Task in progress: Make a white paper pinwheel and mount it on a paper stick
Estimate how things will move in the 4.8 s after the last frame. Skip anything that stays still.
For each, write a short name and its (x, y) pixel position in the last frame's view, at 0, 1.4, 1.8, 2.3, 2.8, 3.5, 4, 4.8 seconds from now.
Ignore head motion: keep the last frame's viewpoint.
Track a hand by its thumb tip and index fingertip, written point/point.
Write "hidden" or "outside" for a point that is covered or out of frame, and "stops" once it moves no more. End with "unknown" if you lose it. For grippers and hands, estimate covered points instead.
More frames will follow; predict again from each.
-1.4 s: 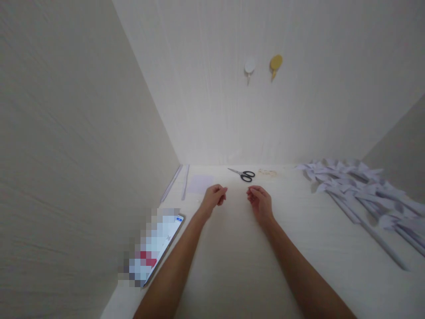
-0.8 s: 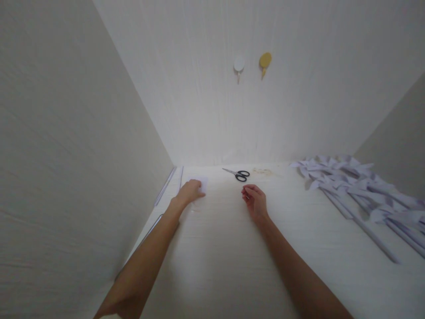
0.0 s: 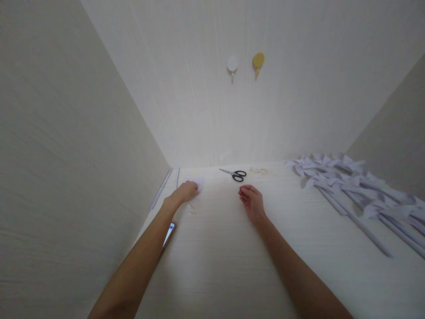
white square paper sheet: (199, 185) (203, 180) (202, 182) (229, 170) (231, 191) (226, 194) (222, 181) (224, 192)
left hand: (197, 191)/(196, 195) (200, 186)/(195, 187) (198, 185)/(195, 187) (210, 168)/(204, 175) (219, 192)/(215, 201) (222, 191)/(217, 198) (227, 191)/(232, 186) (235, 195)/(234, 191)
right hand: (242, 189)/(242, 188) (241, 189)/(242, 188) (241, 189)/(241, 188) (241, 190)/(242, 187) (237, 193)/(248, 177) (243, 204)/(243, 197) (242, 195)/(240, 196) (240, 194)/(243, 196)

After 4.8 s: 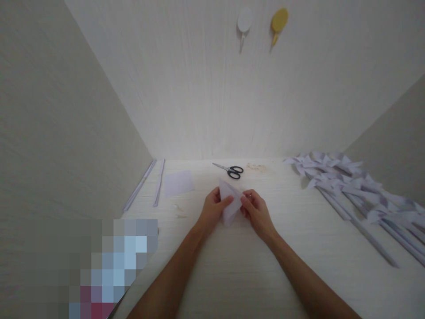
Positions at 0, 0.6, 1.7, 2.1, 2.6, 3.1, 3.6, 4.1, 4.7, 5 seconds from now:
white square paper sheet: (230, 201) (229, 200) (227, 217) (227, 217) (227, 218) (226, 219) (226, 218) (228, 215) (233, 235) (232, 235)
left hand: (234, 197)/(231, 191) (235, 199)/(231, 197) (220, 189)/(228, 195) (220, 189)/(230, 194) (220, 189)/(228, 195) (219, 189)/(229, 195) (219, 188)/(230, 191) (222, 189)/(223, 197) (243, 203)/(239, 213) (242, 205)/(240, 213)
right hand: (241, 196)/(242, 198) (231, 206)/(236, 212) (229, 217)/(237, 222) (230, 218)/(237, 222) (229, 219)/(237, 223) (229, 219)/(237, 224) (229, 219)/(234, 224) (230, 216)/(239, 222) (239, 201)/(247, 211) (240, 202)/(247, 212)

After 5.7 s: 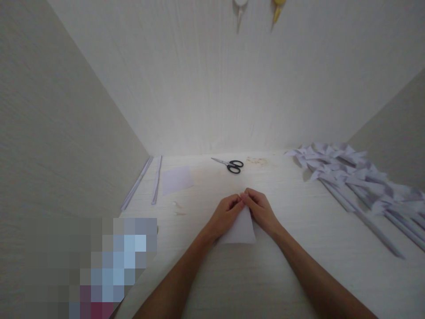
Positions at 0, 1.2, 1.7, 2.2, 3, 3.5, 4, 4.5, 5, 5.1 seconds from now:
white square paper sheet: (240, 228) (229, 198) (227, 195) (221, 194) stops
left hand: (245, 200)/(243, 209) (214, 180)/(213, 174) (211, 179)/(212, 175) (207, 177)/(209, 176) stops
right hand: (240, 195)/(247, 205) (246, 189)/(248, 197) (246, 189)/(249, 196) (240, 195)/(244, 201) stops

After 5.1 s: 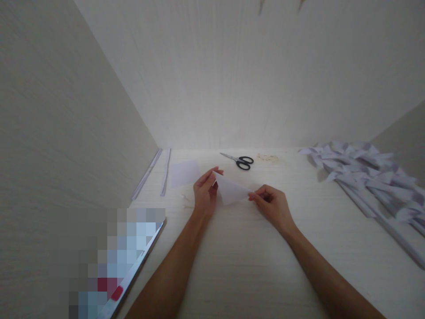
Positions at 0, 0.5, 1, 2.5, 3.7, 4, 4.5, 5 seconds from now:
white square paper sheet: (229, 191) (229, 190) (229, 191) (226, 194) (228, 192) (230, 193) (243, 185) (243, 187)
left hand: (216, 174)/(217, 168) (216, 173)/(217, 171) (215, 173)/(217, 171) (211, 175)/(212, 174) (214, 172)/(217, 172) (214, 173)/(217, 173) (219, 175)/(222, 174) (221, 174)/(224, 175)
right hand: (249, 193)/(252, 199) (249, 194)/(251, 200) (248, 194)/(252, 200) (245, 198)/(248, 204) (248, 196)/(250, 200) (249, 192)/(252, 198) (264, 180)/(260, 187) (262, 179)/(256, 178)

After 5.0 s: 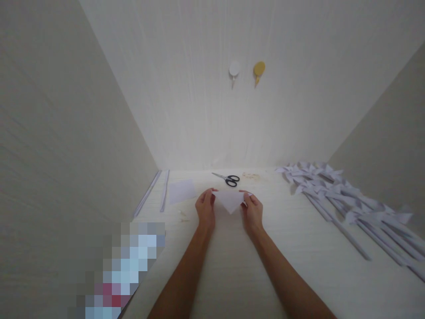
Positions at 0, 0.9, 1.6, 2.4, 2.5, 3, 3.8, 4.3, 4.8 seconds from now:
left hand: (212, 190)/(214, 191) (215, 188)/(221, 186) (216, 189)/(223, 190) (214, 188)/(220, 191) (213, 188)/(220, 191) (212, 189)/(219, 192) (213, 188)/(218, 192) (216, 188)/(222, 192) (224, 190)/(227, 192)

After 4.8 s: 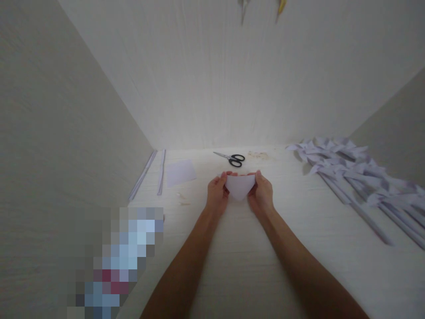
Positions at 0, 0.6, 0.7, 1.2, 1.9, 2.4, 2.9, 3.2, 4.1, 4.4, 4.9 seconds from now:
left hand: (227, 171)/(230, 173) (236, 177)/(233, 175) (236, 177)/(233, 175) (234, 176)/(232, 174) (221, 169)/(231, 175) (226, 171)/(232, 177) (206, 168)/(230, 172) (239, 178)/(236, 176) (237, 178)/(235, 176) (235, 177)/(233, 177) (230, 174)/(232, 175)
right hand: (257, 169)/(250, 175) (244, 175)/(246, 175) (248, 173)/(247, 174) (258, 169)/(245, 173) (239, 176)/(233, 176) (242, 174)/(236, 175) (245, 173)/(240, 174) (239, 177)/(237, 174) (244, 174)/(236, 173) (257, 170)/(245, 170) (248, 171)/(236, 168)

